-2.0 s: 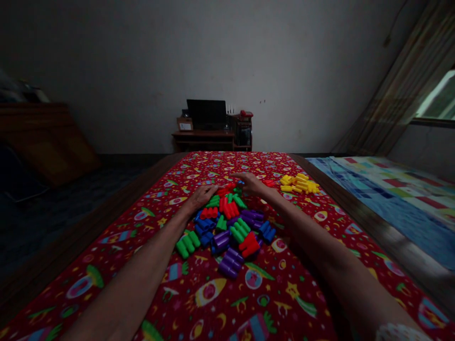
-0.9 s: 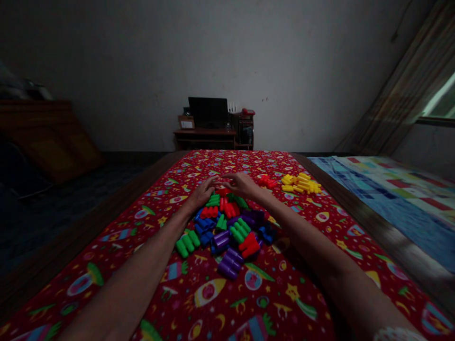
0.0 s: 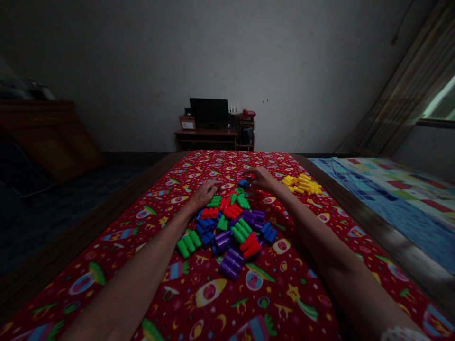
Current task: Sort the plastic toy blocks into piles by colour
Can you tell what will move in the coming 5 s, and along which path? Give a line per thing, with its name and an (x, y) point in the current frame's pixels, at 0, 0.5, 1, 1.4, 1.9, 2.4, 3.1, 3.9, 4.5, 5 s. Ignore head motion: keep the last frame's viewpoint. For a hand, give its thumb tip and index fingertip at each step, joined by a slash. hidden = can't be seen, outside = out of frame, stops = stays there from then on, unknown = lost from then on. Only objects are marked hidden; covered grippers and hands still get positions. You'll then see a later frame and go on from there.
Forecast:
red toy block: (210, 213) (210, 213) (210, 213) (210, 213) (210, 213) (210, 213) (205, 212) (210, 194) (262, 185) hidden
red toy block: (225, 204) (225, 204) (225, 204) (225, 204) (226, 203) (263, 186) hidden hidden hidden hidden
red toy block: (230, 196) (234, 195) (224, 185) (255, 183) (254, 184) (254, 184) (254, 184) hidden hidden hidden
left hand: (217, 188)/(223, 185) (218, 188)/(224, 188) (227, 191)/(228, 194) (227, 190)/(226, 195) (222, 190)/(226, 194) stops
right hand: (248, 181)/(241, 178) (236, 198)/(233, 198) (222, 181)/(228, 185) (260, 185)/(261, 187) (224, 204)/(223, 202) (262, 175)/(258, 174) (211, 213)/(209, 209) (216, 195)/(213, 192) (258, 170)/(259, 173) (231, 206)/(222, 205)

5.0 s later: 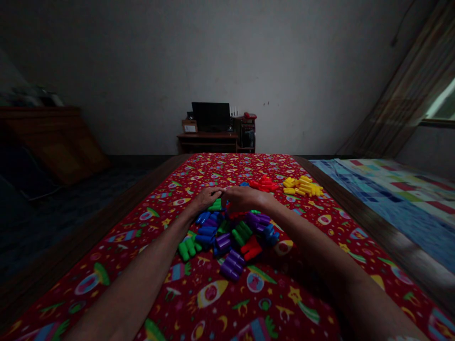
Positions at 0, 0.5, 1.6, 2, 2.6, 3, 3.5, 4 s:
red toy block: (251, 249) (251, 249) (251, 249) (251, 249) (251, 249) (255, 230) (259, 208) (266, 183)
red toy block: (237, 213) (262, 182) hidden hidden hidden hidden hidden hidden
red toy block: hidden (245, 208) (245, 208) (243, 204) (259, 184) hidden hidden hidden
right hand: (232, 208)/(223, 206) (264, 173)/(260, 172) (243, 199)/(242, 199) (244, 204)/(240, 200) (263, 188)/(264, 187) (238, 256)/(231, 235) (258, 215)/(244, 202) (272, 182)/(267, 172)

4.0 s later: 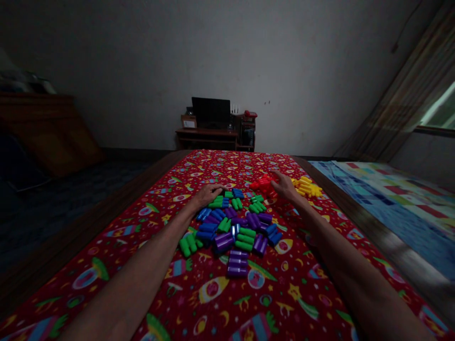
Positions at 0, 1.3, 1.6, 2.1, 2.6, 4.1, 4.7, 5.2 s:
blue toy block: (237, 193) (231, 196) (238, 198) (258, 194) (318, 212) (321, 213) stops
left hand: (223, 190)/(228, 192) (230, 193)/(233, 188) (238, 194)/(238, 192) (224, 212)/(227, 204) (211, 205)/(212, 194) (208, 243)/(215, 229) (215, 235)/(220, 218) (221, 233)/(228, 215)
right hand: (273, 181)/(268, 172) (232, 211)/(226, 208) (236, 206)/(235, 194) (266, 197)/(261, 199) (323, 212)/(322, 219) (335, 210)/(335, 219) (290, 212)/(286, 209) (273, 225)/(262, 220)

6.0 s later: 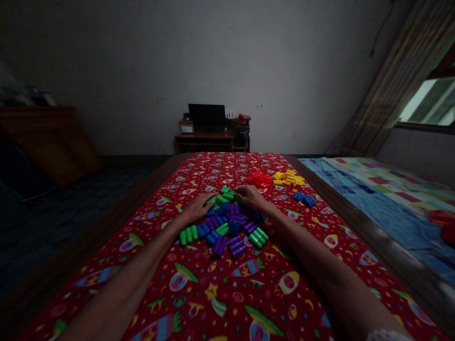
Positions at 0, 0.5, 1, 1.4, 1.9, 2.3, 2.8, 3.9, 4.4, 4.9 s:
green toy block: (233, 196) (237, 193) (246, 202) (249, 196) (261, 198) (273, 200) (273, 200) hidden hidden hidden
green toy block: hidden (223, 200) (223, 200) (223, 200) (223, 200) (225, 198) (267, 201) hidden hidden hidden
green toy block: hidden hidden (209, 201) (209, 201) (209, 201) (209, 201) (210, 202) (210, 194) (257, 186) (259, 201)
green toy block: hidden hidden hidden hidden hidden hidden (211, 211) (211, 211) (210, 209) (220, 194)
left hand: (215, 201)/(218, 195) (215, 202)/(216, 194) (215, 202)/(214, 190) (214, 203)/(214, 190) (213, 203)/(214, 191) (215, 207)/(219, 200) (217, 204)/(216, 203) (212, 200)/(212, 201) (212, 211)/(210, 206) (222, 200)/(220, 195)
right hand: (238, 195)/(234, 195) (239, 198)/(231, 192) (262, 193)/(259, 193) (248, 200)/(245, 194) (248, 193)/(245, 190) (226, 204)/(218, 197) (270, 196)/(267, 201) (250, 189)/(251, 190) (261, 188)/(257, 186) (249, 185)/(252, 192)

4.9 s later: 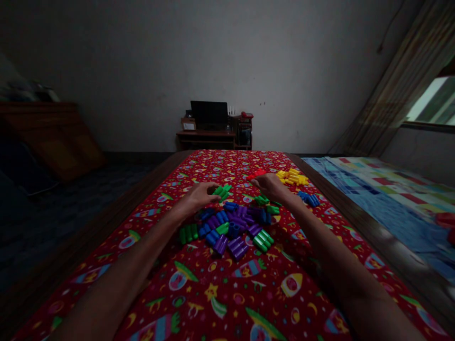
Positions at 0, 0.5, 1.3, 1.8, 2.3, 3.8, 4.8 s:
green toy block: (188, 234) (188, 234) (188, 234) (188, 234) (188, 234) (188, 234) (201, 205)
green toy block: (263, 241) (263, 241) (262, 236) (241, 225) (234, 225) hidden hidden
green toy block: (221, 192) (265, 194) hidden hidden hidden hidden hidden
blue toy block: hidden hidden hidden hidden (199, 214) (261, 191) (304, 195)
left hand: (223, 198)/(221, 193) (233, 201)/(236, 196) (266, 249)/(271, 235) (230, 202)/(233, 203) (209, 207)/(212, 203) (211, 207)/(210, 203) (203, 207)/(201, 202)
right hand: (251, 183)/(254, 190) (270, 196)/(271, 199) (257, 188)/(256, 189) (245, 197)/(240, 199) (238, 226)/(232, 223) (262, 196)/(254, 194) (307, 191)/(304, 190)

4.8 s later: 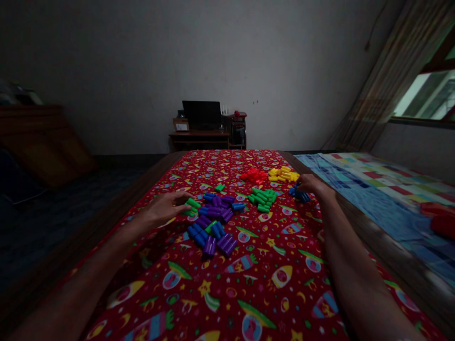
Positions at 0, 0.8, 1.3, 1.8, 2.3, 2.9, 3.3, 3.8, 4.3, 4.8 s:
green toy block: (192, 206) (258, 183) hidden hidden hidden hidden hidden hidden hidden hidden
green toy block: (211, 227) (211, 227) (211, 227) (211, 227) (212, 226) (214, 224) (218, 214) (249, 191) hidden hidden
green toy block: (220, 188) (221, 187) (223, 183) (241, 178) (252, 179) hidden hidden hidden hidden hidden
blue toy block: (218, 230) (218, 230) (218, 230) (218, 230) (218, 230) (218, 230) (218, 230) (218, 230) (230, 214) (274, 176)
left hand: (195, 207)/(194, 203) (226, 183)/(226, 177) (224, 186)/(226, 179) (245, 184)/(245, 175) (246, 187)/(247, 177) (211, 226)/(212, 226) (218, 217)/(220, 214) (235, 217)/(234, 208) (231, 218)/(229, 215) (240, 215)/(245, 204)
right hand: (298, 187)/(295, 187) (259, 185)/(263, 189) (267, 184)/(271, 191) (260, 177)/(264, 186) (257, 181)/(254, 182) (268, 181)/(273, 187) (253, 187)/(256, 193) (251, 186)/(248, 191) (255, 185)/(257, 192) (276, 177)/(277, 182)

